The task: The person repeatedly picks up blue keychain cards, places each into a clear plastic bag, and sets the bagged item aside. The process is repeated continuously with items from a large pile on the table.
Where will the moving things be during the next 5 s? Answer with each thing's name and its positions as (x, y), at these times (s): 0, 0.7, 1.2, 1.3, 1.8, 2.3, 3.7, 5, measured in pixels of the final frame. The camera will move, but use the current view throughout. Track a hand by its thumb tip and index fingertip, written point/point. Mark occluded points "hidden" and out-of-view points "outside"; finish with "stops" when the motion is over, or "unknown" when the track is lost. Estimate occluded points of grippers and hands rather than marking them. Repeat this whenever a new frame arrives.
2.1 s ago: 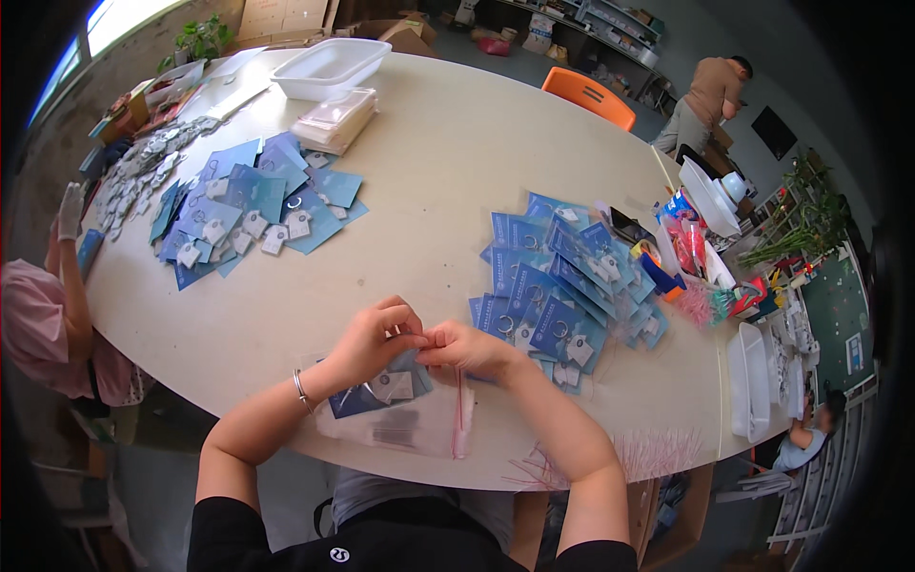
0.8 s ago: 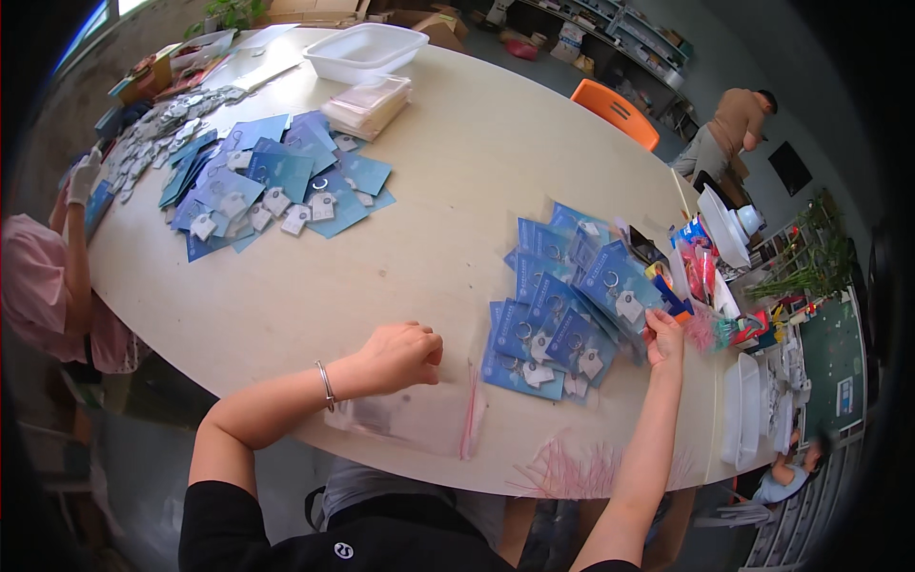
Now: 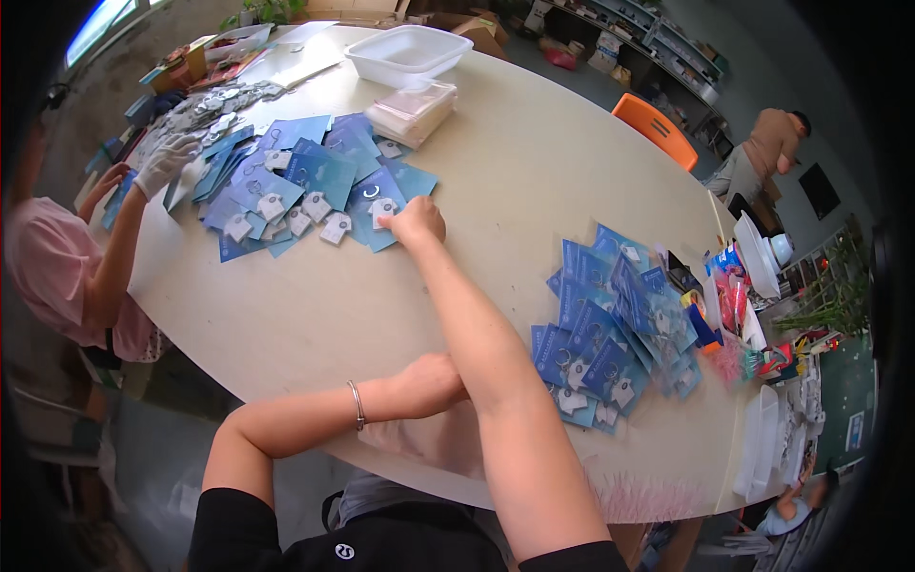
blue keychain card: (377, 207) (546, 378) (528, 373) (515, 374) (459, 395) (439, 412) (614, 355) (614, 355)
blue keychain card: hidden (366, 218) (366, 218) (366, 218) (366, 218) (366, 218) (378, 247) (518, 382)
clear plastic bag: hidden (438, 404) (440, 394) (441, 395) (453, 397) (439, 412) (614, 355) (614, 355)
left hand: (466, 389)/(474, 380) (465, 377)/(457, 373) (460, 376)/(456, 371) (461, 377)/(461, 367) (474, 360)/(456, 350) (486, 377)/(479, 364) (461, 391)/(464, 381) (460, 377)/(455, 368)
right hand: (381, 221)/(414, 210) (569, 380)/(564, 357) (554, 366)/(544, 343) (540, 367)/(527, 343) (478, 380)/(465, 349) (474, 390)/(460, 365) (379, 265)/(425, 229) (549, 375)/(531, 349)

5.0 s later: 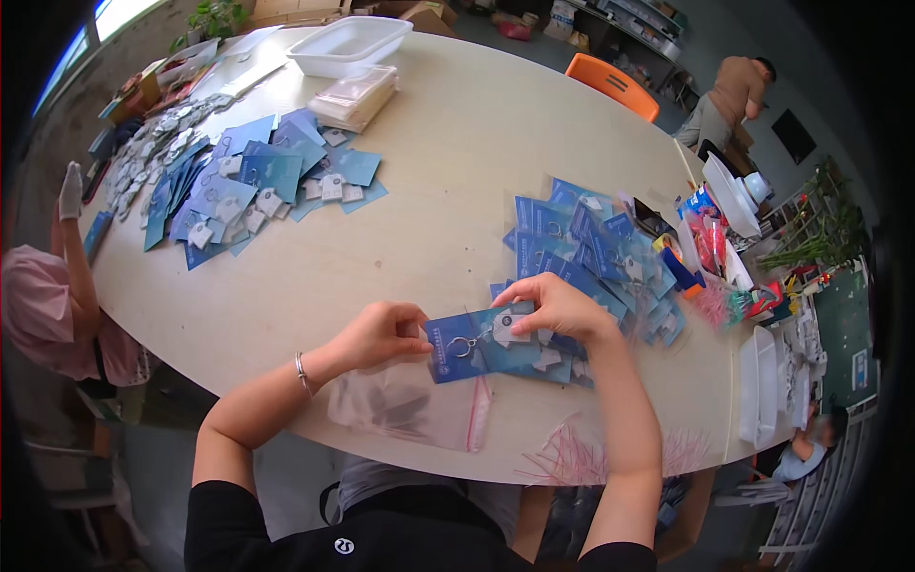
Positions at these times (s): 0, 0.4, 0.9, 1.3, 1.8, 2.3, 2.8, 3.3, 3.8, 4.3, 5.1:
blue keychain card: (483, 343) (423, 360) (378, 369) (599, 274) (588, 271) stops
blue keychain card: (355, 166) (355, 166) (355, 166) (355, 166) (347, 170) (448, 209) (545, 310) (535, 301) (516, 322) (499, 340) (447, 343)
clear plastic bag: (400, 366) (417, 362) (379, 369) (599, 274) (588, 271) stops
left hand: (428, 346)/(423, 337) (435, 326)/(429, 320) (444, 344)/(441, 326) (435, 373)/(432, 343) (429, 377)/(426, 345) (428, 345)/(447, 324) (426, 342)/(443, 327) (435, 337)/(424, 333) (432, 339)/(412, 334) (430, 342)/(414, 340) (429, 331)/(425, 324)
right hand: (518, 334)/(497, 310) (453, 345)/(443, 325) (431, 365)/(437, 366) (640, 292)/(644, 291) (342, 187)/(379, 152) (477, 230)/(478, 206) (566, 331)/(567, 307) (561, 322)/(560, 297) (550, 331)/(540, 307) (532, 335)/(514, 312) (473, 330)/(447, 303)

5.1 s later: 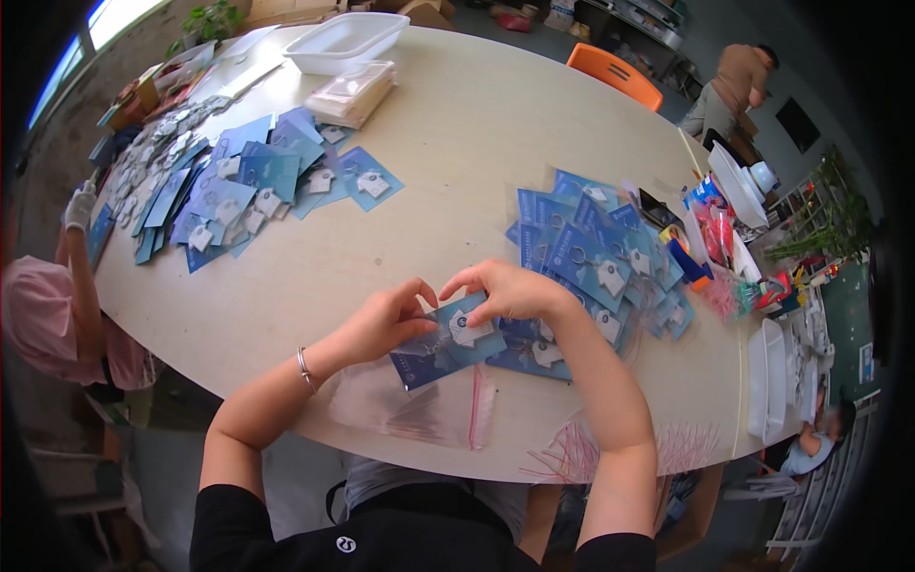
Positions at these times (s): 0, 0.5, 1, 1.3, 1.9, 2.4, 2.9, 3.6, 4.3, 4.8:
blue keychain card: (448, 342) (408, 351) (392, 348) (599, 277) (591, 279) stops
blue keychain card: (367, 179) (367, 179) (367, 179) (367, 179) (363, 179) (445, 216) (497, 337) (493, 320) (445, 340) (425, 351)
clear plastic bag: (415, 356) (404, 354) (392, 348) (602, 278) (591, 279) stops
left hand: (430, 329)/(426, 321) (432, 320)/(421, 314) (469, 324)/(461, 303) (441, 371)/(440, 327) (434, 362)/(436, 342) (437, 340)/(424, 336) (434, 334)/(414, 330) (430, 328)/(406, 326) (434, 328)/(426, 319) (424, 321)/(424, 314)
right hand: (474, 327)/(447, 300) (448, 339)/(438, 333) (464, 333)/(460, 330) (649, 286)/(648, 275) (368, 191)/(402, 171) (466, 235)/(471, 223) (528, 348)/(523, 330) (528, 328)/(520, 312) (473, 337)/(462, 317) (464, 329)/(469, 336)

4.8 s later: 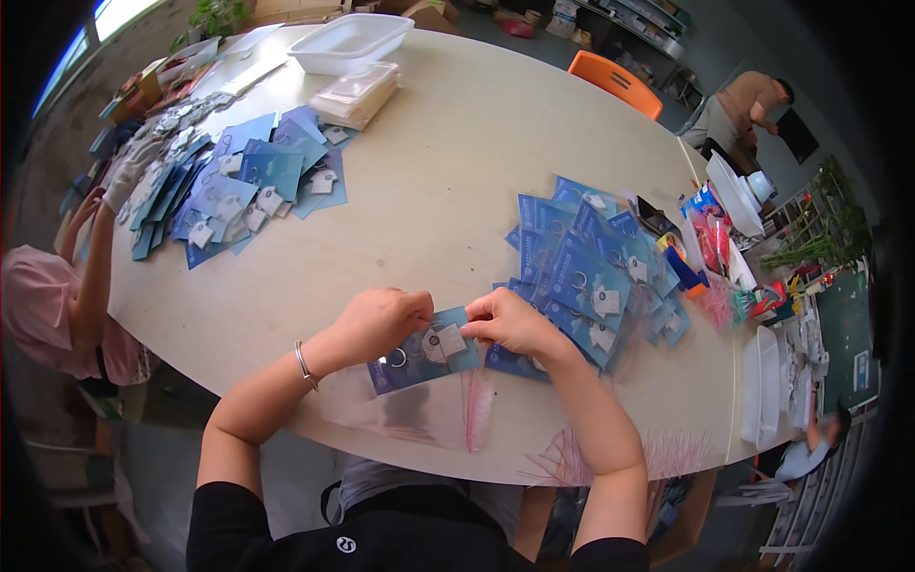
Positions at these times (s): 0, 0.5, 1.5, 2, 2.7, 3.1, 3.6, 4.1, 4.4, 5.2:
blue keychain card: (425, 352) (423, 347) (588, 289) (588, 289) (588, 289) hidden hidden hidden hidden hidden
blue keychain card: hidden hidden (346, 206) (388, 252) (418, 246) (502, 319) (481, 342) (436, 321) (440, 317) (403, 347)
blue keychain card: hidden hidden (311, 224) (391, 213) (412, 251) stops
clear plastic bag: (417, 355) (423, 347) (588, 289) (588, 289) (588, 289) hidden hidden hidden hidden hidden
clear plastic bag: hidden hidden hidden hidden (403, 370) (401, 349) (397, 356) stops
left hand: (423, 323)/(424, 315) (454, 334)/(454, 300) (425, 370)/(422, 353) (426, 362)/(433, 346) (433, 348)/(431, 346) (429, 339)/(411, 336) (428, 339)/(416, 334) (420, 313)/(418, 303) (423, 308)/(417, 295) (420, 325)/(412, 315)
right hand: (463, 331)/(468, 338) (485, 341)/(491, 346) (355, 253)/(354, 224) (400, 273)/(408, 223) (441, 261)/(441, 234) (536, 322)/(521, 293) (509, 335)/(484, 313) (466, 322)/(468, 283) (478, 315)/(471, 283) (440, 321)/(438, 294)

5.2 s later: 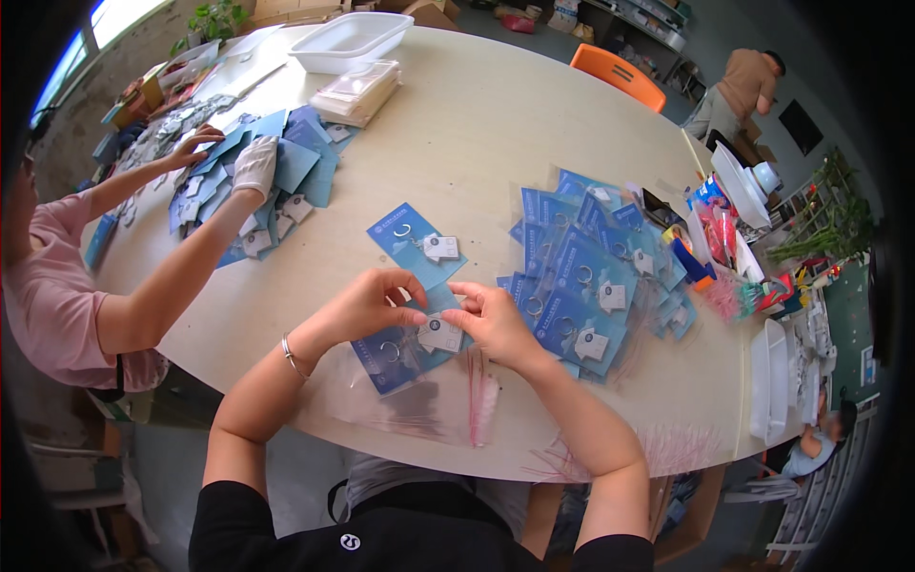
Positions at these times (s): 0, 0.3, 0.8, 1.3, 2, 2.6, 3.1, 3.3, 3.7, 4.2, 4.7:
blue keychain card: (407, 343) (423, 340) (372, 369) (598, 277) (592, 280) (592, 280) (592, 280) (592, 280) hidden hidden hidden
blue keychain card: (416, 246) (416, 246) (416, 246) (416, 246) (415, 247) (487, 268) (470, 255) (459, 261) (499, 300) (488, 316) (454, 327)
clear plastic bag: (397, 352) (414, 348) (375, 369) (602, 279) (592, 280) (592, 280) (592, 280) (592, 280) hidden hidden hidden
clear plastic bag: hidden hidden hidden hidden (411, 366) (402, 353) (408, 341) (405, 333) (397, 340) (400, 343) (405, 352)
left hand: (424, 321)/(416, 311) (420, 335)/(411, 320) (443, 339)/(431, 322) (438, 364)/(432, 337) (430, 340)/(430, 339) (432, 336)/(427, 331) (432, 330)/(426, 324) (429, 318)/(422, 318) (425, 315)/(419, 314) (426, 322)/(421, 318) (421, 328)/(432, 298)
right hand: (444, 317)/(442, 290) (453, 316)/(448, 293) (424, 360)/(429, 361) (649, 286)/(650, 276) (420, 267)/(439, 242) (514, 269)/(504, 262) (497, 259)/(489, 253) (476, 283)/(475, 256) (536, 313)/(510, 271) (521, 314)/(480, 286) (485, 317)/(435, 280)

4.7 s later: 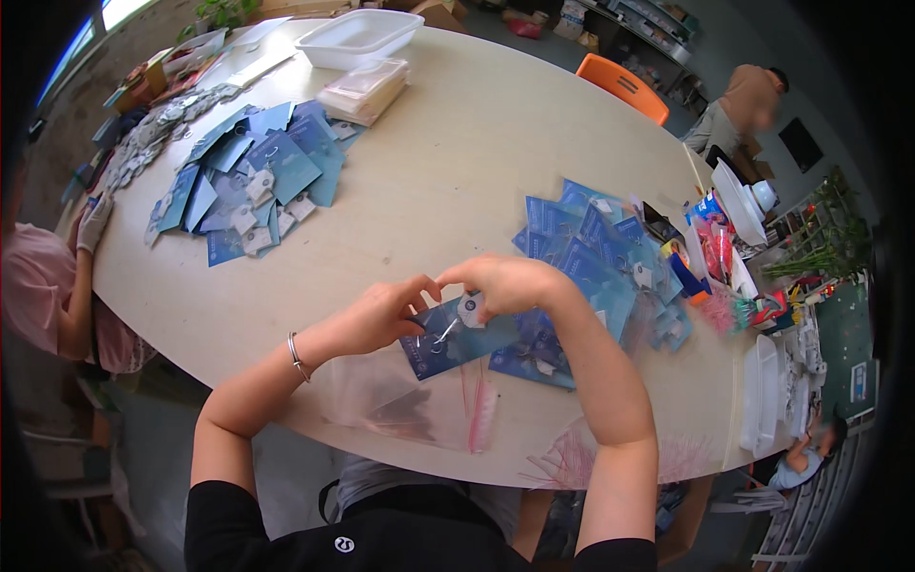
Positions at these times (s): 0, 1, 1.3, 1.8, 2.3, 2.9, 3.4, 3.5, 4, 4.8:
blue keychain card: (457, 333) (426, 381) (540, 297) (578, 290) (578, 290) (578, 290) (578, 290) (578, 290) (578, 290) hidden
blue keychain card: (284, 166) (284, 166) (284, 166) (284, 166) (336, 147) (512, 322) (494, 337) (484, 335) (426, 365) (539, 284)
clear plastic bag: (407, 356) (426, 380) (543, 297) (578, 290) (578, 290) (578, 290) (578, 290) (578, 290) (578, 290) hidden
clear plastic bag: hidden hidden hidden (418, 391) (396, 388) (408, 371) (408, 361) (406, 361) (420, 367) (545, 284)
left hand: (423, 332)/(435, 302) (483, 334)/(480, 324) (471, 341)/(467, 302) (436, 372)/(436, 359) (445, 350)/(450, 347) (437, 340)/(429, 340) (435, 341)/(429, 336) (434, 342)/(428, 336) (439, 331)/(435, 328) (435, 330)/(429, 291)
right hand: (487, 324)/(438, 285) (464, 332)/(458, 336) (590, 292)/(595, 283) (331, 198)/(365, 178) (348, 160)/(366, 148) (548, 325)/(537, 299) (522, 324)/(498, 306) (512, 320)/(486, 303) (451, 337)/(433, 308) (588, 294)/(585, 286)

